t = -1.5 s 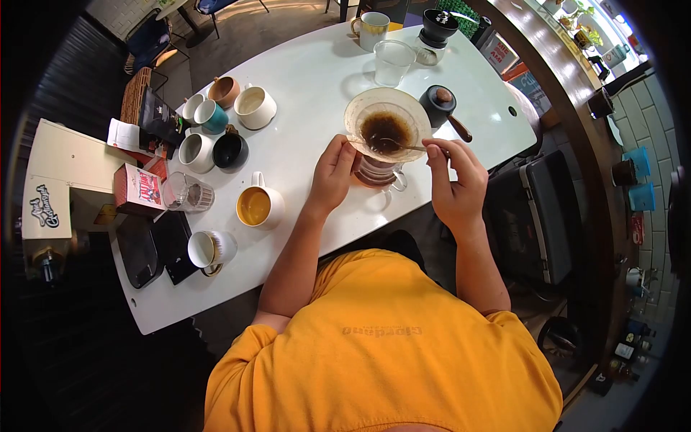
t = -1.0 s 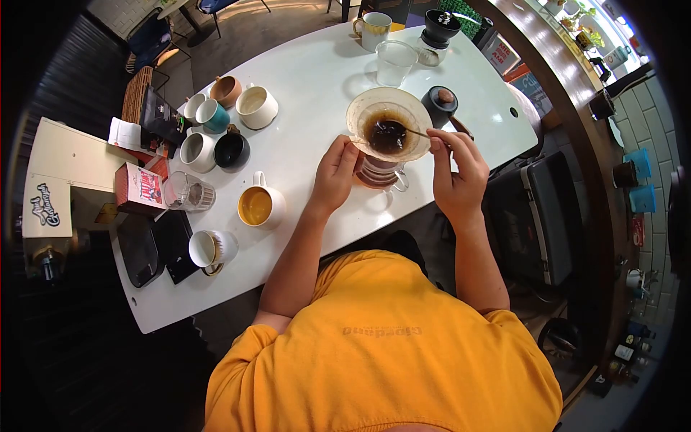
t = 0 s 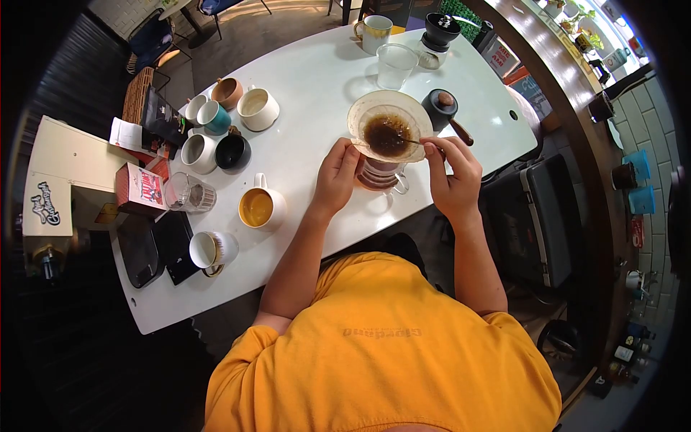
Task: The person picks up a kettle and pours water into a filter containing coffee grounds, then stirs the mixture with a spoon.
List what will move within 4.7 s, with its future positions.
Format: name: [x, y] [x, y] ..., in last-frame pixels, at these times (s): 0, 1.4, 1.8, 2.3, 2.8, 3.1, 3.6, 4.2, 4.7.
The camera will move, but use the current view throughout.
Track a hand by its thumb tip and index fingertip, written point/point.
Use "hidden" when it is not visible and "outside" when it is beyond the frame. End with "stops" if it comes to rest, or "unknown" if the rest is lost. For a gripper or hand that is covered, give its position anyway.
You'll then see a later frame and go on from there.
long metal spoon: [416, 141] [411, 160] [418, 148] [416, 156] [410, 155] [417, 143] [415, 137] [413, 152] [410, 157]
right hand: [430, 146]/[428, 139] [433, 170]/[429, 164] [445, 156]/[441, 150] [445, 167]/[443, 158] [425, 160]/[424, 152] [433, 153]/[433, 144] [431, 150]/[429, 140] [425, 158]/[423, 151] [430, 166]/[428, 159]

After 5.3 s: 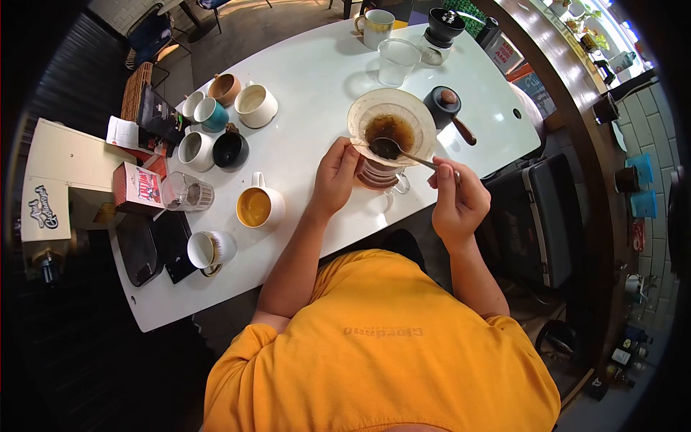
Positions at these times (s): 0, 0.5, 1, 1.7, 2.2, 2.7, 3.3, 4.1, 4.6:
long metal spoon: [417, 160] [422, 145] [422, 134] [416, 146] [413, 155] [415, 162] [418, 156] [429, 141] [429, 135]
right hand: [440, 165]/[437, 159] [447, 161]/[446, 151] [442, 147]/[442, 139] [429, 152]/[428, 146] [429, 161]/[427, 154] [435, 174]/[433, 166] [443, 161]/[438, 153] [457, 154]/[453, 144] [450, 149]/[450, 141]

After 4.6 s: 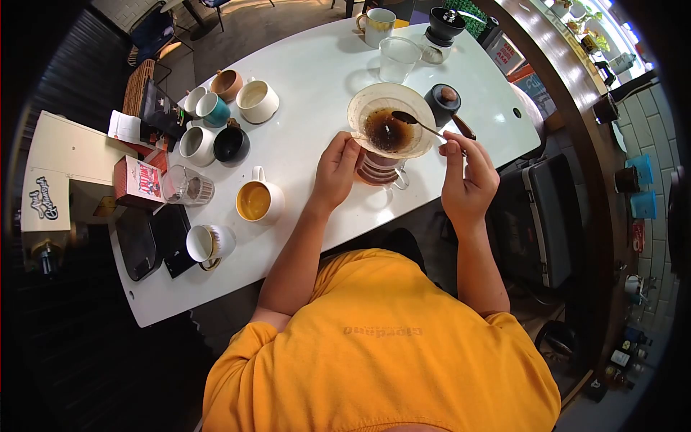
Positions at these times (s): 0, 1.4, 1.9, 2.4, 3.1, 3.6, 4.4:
long metal spoon: [429, 130] [432, 143] [435, 146] [430, 144] [420, 135] [425, 113] [424, 122]
right hand: [449, 143]/[449, 135] [459, 148]/[459, 143] [461, 149]/[461, 144] [453, 149]/[452, 145] [437, 138]/[437, 133] [449, 122]/[448, 118] [445, 124]/[445, 122]

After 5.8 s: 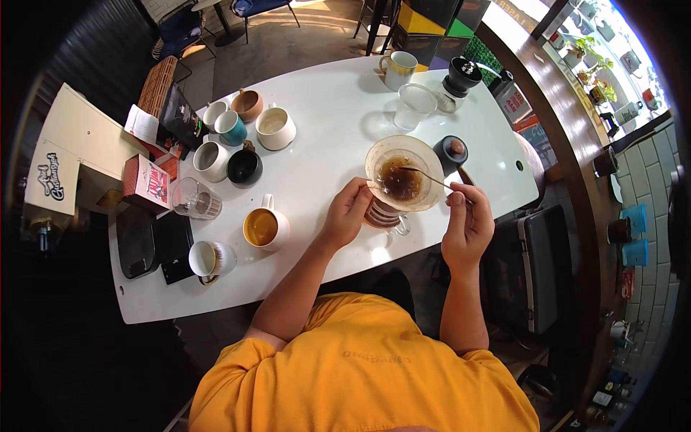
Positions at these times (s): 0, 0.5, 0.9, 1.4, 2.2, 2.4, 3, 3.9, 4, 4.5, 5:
long metal spoon: [432, 179] [425, 180] [422, 192] [422, 204] [435, 193] [437, 190] [431, 185] [423, 201] [424, 199] [434, 185] [425, 193]
right hand: [455, 193]/[454, 187] [443, 189]/[442, 185] [438, 198]/[436, 195] [436, 210]/[435, 207] [461, 212]/[460, 204] [461, 211]/[461, 202] [448, 197]/[447, 190] [445, 210]/[442, 206] [448, 210]/[445, 203] [449, 200]/[450, 192] [439, 200]/[438, 196]

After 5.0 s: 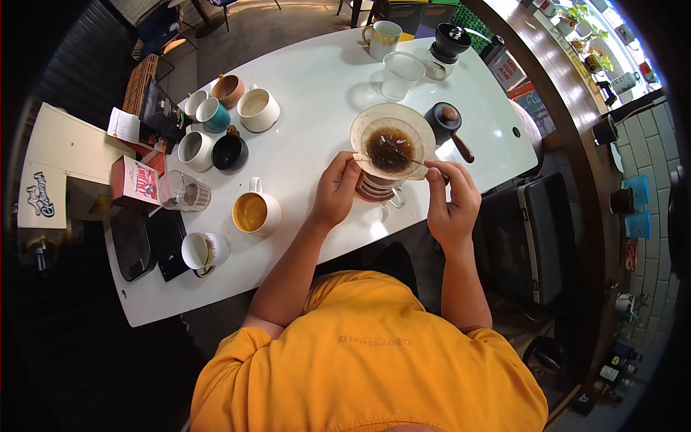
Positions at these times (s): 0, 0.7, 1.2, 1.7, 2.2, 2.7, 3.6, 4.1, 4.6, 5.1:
long metal spoon: [417, 162] [414, 171] [414, 180] [418, 171] [430, 154] [421, 157] [414, 170] [414, 177] [413, 180] [418, 170]
right hand: [432, 169]/[431, 164] [434, 181]/[431, 175] [436, 195]/[434, 189] [445, 184]/[443, 176] [451, 170]/[450, 162] [438, 164]/[436, 157] [429, 181]/[428, 174] [435, 189]/[434, 182] [438, 193]/[437, 186] [451, 178]/[446, 170]

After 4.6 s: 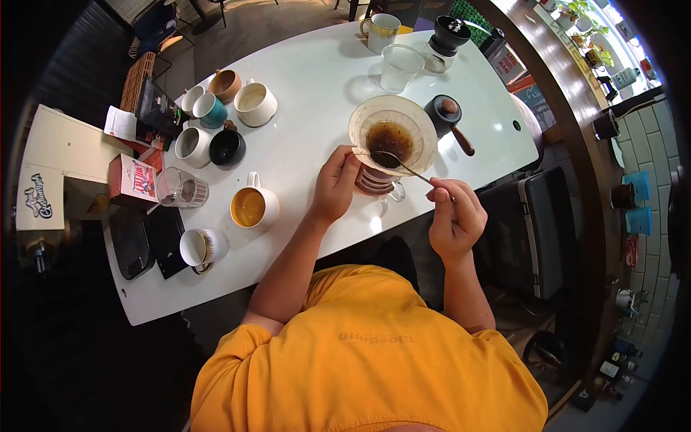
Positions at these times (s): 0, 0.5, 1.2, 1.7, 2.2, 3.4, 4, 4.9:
long metal spoon: [413, 173] [418, 162] [432, 145] [433, 144] [427, 144] [411, 170] [411, 176] [429, 151]
right hand: [439, 186]/[438, 179] [451, 171]/[447, 163] [467, 164]/[461, 152] [466, 167]/[461, 154] [451, 161]/[449, 152] [432, 182]/[431, 175] [432, 193]/[432, 185] [457, 171]/[456, 158]

